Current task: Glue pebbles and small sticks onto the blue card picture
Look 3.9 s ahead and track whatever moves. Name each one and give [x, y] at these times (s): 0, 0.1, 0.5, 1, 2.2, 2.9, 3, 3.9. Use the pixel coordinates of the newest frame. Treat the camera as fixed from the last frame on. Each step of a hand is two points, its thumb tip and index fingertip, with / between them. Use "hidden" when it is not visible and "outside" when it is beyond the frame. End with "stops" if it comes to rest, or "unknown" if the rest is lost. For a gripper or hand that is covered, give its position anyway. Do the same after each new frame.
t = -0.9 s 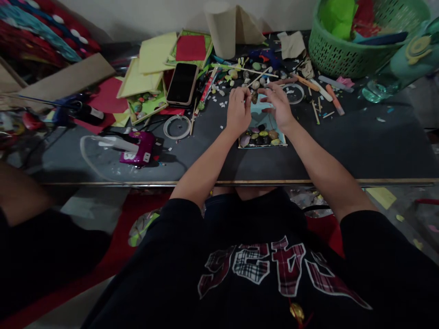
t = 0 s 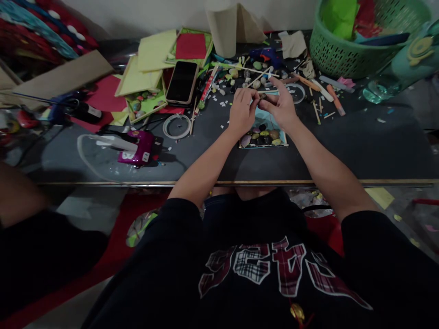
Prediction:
small black pebble: [259, 99] [260, 98] [261, 96] [262, 96] [264, 94] [270, 97] stops
left hand: [258, 99]/[258, 101] [258, 98]/[260, 101] [258, 98]/[259, 102] [259, 101]/[260, 102] [259, 102]/[260, 104] [263, 103]/[258, 100] [262, 102]/[258, 95] [239, 83]/[237, 82]
right hand: [257, 101]/[263, 77] [258, 100]/[264, 77] [261, 98]/[266, 79] [258, 93]/[262, 83] [262, 87]/[269, 75] [270, 88]/[278, 78] [271, 89]/[278, 77] [266, 93]/[279, 77]

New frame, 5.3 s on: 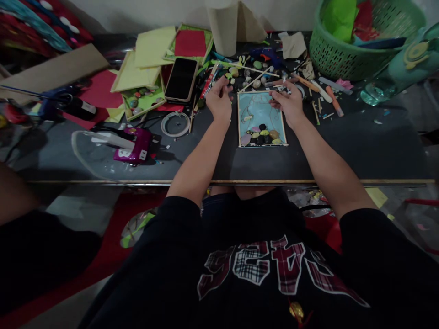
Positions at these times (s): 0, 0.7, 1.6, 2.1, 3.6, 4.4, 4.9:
small black pebble: [270, 96] [270, 96] [271, 98] [271, 97] [265, 100] [264, 104] [266, 107]
small brown pebble: hidden hidden hidden hidden [257, 98] [259, 104] [262, 107]
right hand: [269, 88]/[279, 79] [270, 91]/[278, 82] [272, 95]/[275, 83] [272, 96]/[276, 84] [265, 101]/[261, 102] [262, 104]/[262, 105] [262, 104]/[271, 110]

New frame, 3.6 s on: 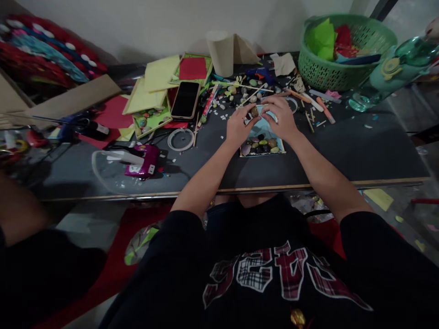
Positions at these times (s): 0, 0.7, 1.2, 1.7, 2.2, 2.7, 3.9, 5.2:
left hand: [261, 118]/[257, 106] [262, 120]/[259, 112] [259, 123]/[264, 118] [259, 117]/[258, 108] [260, 113]/[259, 108] [260, 113]/[259, 114] [263, 120]/[257, 111] [260, 120]/[256, 110]
right hand: [261, 114]/[258, 115] [259, 117]/[259, 117] [259, 117]/[268, 120] [258, 119]/[257, 109] [260, 117]/[258, 110] [259, 117]/[260, 112] [257, 120]/[258, 113] [256, 121]/[255, 113]

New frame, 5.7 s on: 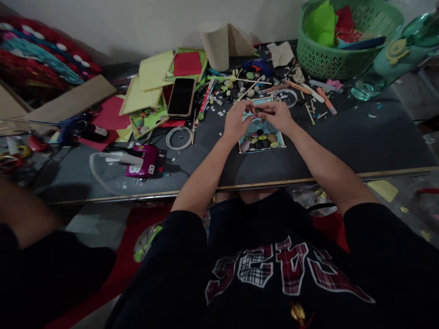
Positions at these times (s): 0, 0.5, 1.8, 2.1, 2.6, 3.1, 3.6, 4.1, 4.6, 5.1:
small black pebble: [257, 112] [257, 113] [260, 131] stops
small brown pebble: [251, 107] [248, 112] [241, 114] [241, 114] [242, 114] [243, 113] [242, 115] [241, 117] [241, 116] [241, 112]
left hand: [259, 114]/[253, 109] [260, 118]/[252, 106] [239, 104]/[236, 100] [240, 103]/[237, 102] [243, 105]/[239, 104] [244, 107]/[239, 105] [242, 114]/[237, 107] [240, 115]/[236, 107] [239, 114]/[237, 107] [244, 113]/[244, 111]
right hand: [255, 116]/[252, 109] [253, 118]/[253, 110] [269, 131]/[262, 129] [271, 132]/[263, 131] [274, 129]/[264, 132] [273, 145]/[265, 129] [263, 101]/[263, 81] [245, 105]/[249, 85] [243, 106]/[248, 87] [241, 99]/[246, 84]

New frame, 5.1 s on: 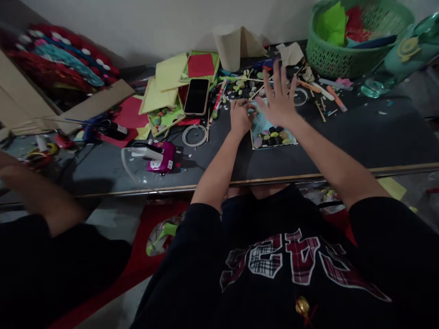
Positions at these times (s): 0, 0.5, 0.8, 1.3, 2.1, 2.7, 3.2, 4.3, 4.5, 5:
small brown pebble: [252, 111] [263, 104] [264, 107] [264, 104] [268, 107] [268, 104] [259, 103] [266, 104] stops
left hand: [255, 112]/[255, 110] [260, 109]/[262, 105] [264, 105]/[263, 105] [264, 104]/[260, 106] [242, 94]/[238, 101] [263, 112]/[267, 102] [262, 104]/[259, 102] [264, 105]/[262, 105] [265, 106]/[263, 107] [264, 109]/[261, 110]
right hand: [255, 98]/[259, 84] [263, 102]/[263, 98] [261, 107]/[260, 114] [263, 103]/[259, 111] [271, 100]/[264, 108] [268, 102]/[265, 114] unknown

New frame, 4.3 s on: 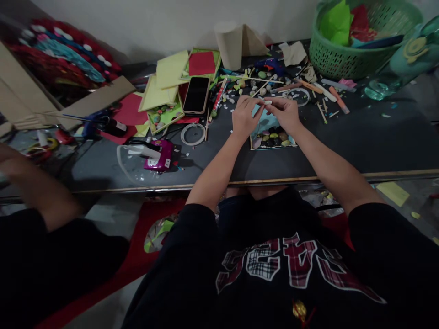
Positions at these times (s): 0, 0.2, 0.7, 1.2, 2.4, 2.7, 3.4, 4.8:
right hand: [263, 105]/[262, 100] [261, 106]/[262, 101] [261, 108]/[261, 106] [262, 104]/[260, 104] [262, 104]/[261, 102] [262, 106]/[260, 103] [261, 108]/[259, 111] [261, 112]/[259, 111]

